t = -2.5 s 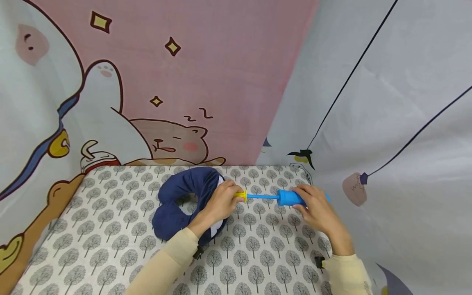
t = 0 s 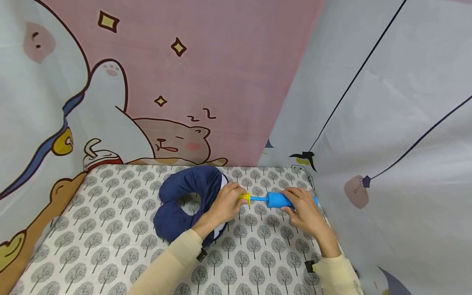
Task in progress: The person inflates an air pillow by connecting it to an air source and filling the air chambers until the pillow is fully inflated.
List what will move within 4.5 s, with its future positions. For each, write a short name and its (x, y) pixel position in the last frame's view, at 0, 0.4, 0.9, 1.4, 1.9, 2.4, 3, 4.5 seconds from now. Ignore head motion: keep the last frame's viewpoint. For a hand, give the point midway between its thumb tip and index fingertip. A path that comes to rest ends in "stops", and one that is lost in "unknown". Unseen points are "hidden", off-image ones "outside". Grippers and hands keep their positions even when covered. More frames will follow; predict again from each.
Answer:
blue hand pump with yellow nozzle: (277, 199) (265, 198) (270, 199) (287, 198) (281, 200) (271, 199) (268, 200) (272, 196)
right hand: (286, 201) (271, 200) (280, 199) (301, 199) (293, 200) (279, 200) (275, 201) (280, 197)

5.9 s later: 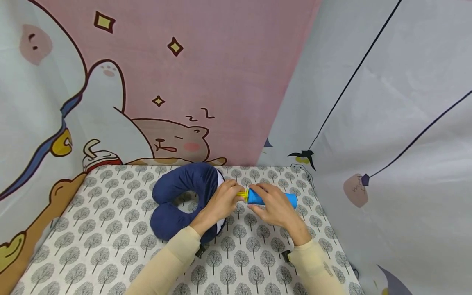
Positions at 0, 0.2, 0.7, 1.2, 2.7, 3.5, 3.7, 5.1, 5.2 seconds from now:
blue hand pump with yellow nozzle: (261, 197) (261, 198) (261, 200) (260, 201) (259, 200) (260, 202) (259, 201) (281, 196) (283, 195)
left hand: (250, 196) (250, 197) (250, 198) (250, 198) (223, 192) (223, 195) stops
right hand: (254, 197) (252, 197) (251, 199) (250, 199) (251, 200) (253, 202) (253, 202) (275, 193) (278, 192)

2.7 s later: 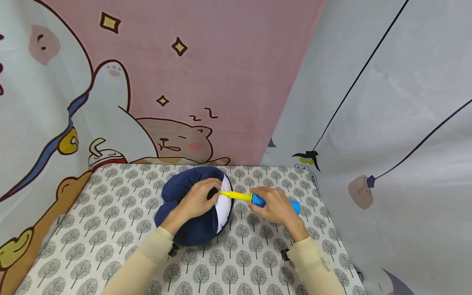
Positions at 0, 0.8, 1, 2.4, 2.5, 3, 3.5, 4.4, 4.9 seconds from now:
blue hand pump with yellow nozzle: (262, 201) (263, 202) (262, 201) (284, 197) (286, 196) (289, 195) stops
right hand: (254, 200) (255, 202) (255, 202) (278, 193) (281, 193) (284, 190) (284, 190) (262, 189) (238, 191)

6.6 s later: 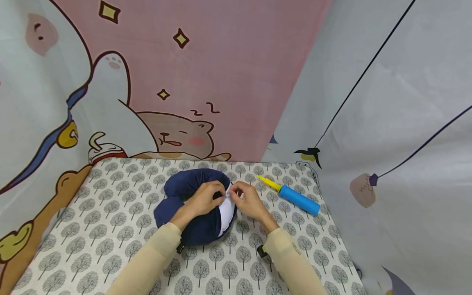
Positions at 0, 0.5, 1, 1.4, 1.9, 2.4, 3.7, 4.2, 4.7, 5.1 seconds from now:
left hand: (230, 197) (229, 196) (228, 197) (228, 197) (230, 198) (229, 193) (213, 225) stops
right hand: (234, 193) (233, 194) (230, 195) (230, 195) (232, 198) (233, 200) (226, 208) (231, 206) (243, 213) (240, 216)

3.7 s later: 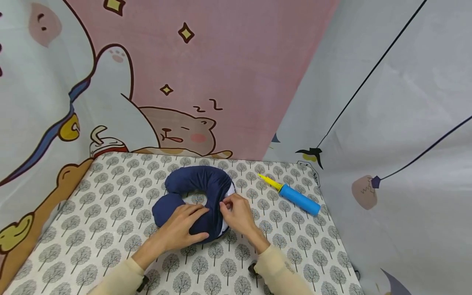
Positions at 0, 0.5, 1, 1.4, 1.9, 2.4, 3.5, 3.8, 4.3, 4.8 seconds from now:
navy U-shaped inflatable neck pillow: (196, 203) (196, 203) (196, 203) (196, 202) (197, 202) (194, 190) stops
left hand: (213, 222) (213, 222) (213, 222) (213, 224) (211, 223) (192, 205) (182, 206) (182, 207) (182, 206) (184, 203)
right hand: (226, 205) (231, 204) (243, 212) (240, 214) (246, 208) (249, 206) (237, 186) (234, 186) (234, 184) (237, 184)

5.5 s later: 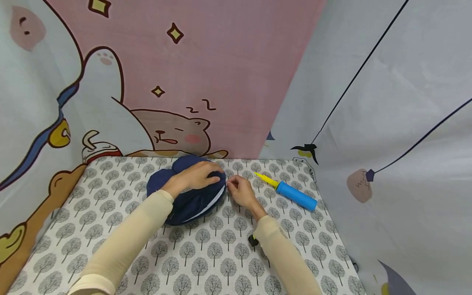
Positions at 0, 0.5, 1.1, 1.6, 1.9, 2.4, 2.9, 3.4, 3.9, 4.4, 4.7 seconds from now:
navy U-shaped inflatable neck pillow: (187, 191) (187, 190) (185, 191) (182, 189) (184, 190) (188, 189) (188, 189) (185, 185) (194, 184) (199, 185) (199, 184)
left hand: (226, 177) (231, 179) (228, 180) (224, 173) (226, 175) (233, 180) (231, 183) (227, 167) (234, 180) (241, 185) (240, 183)
right hand: (232, 183) (231, 182) (231, 183) (225, 192) (227, 191) (234, 186) (235, 186) (225, 193) (237, 186) (243, 186) (243, 188)

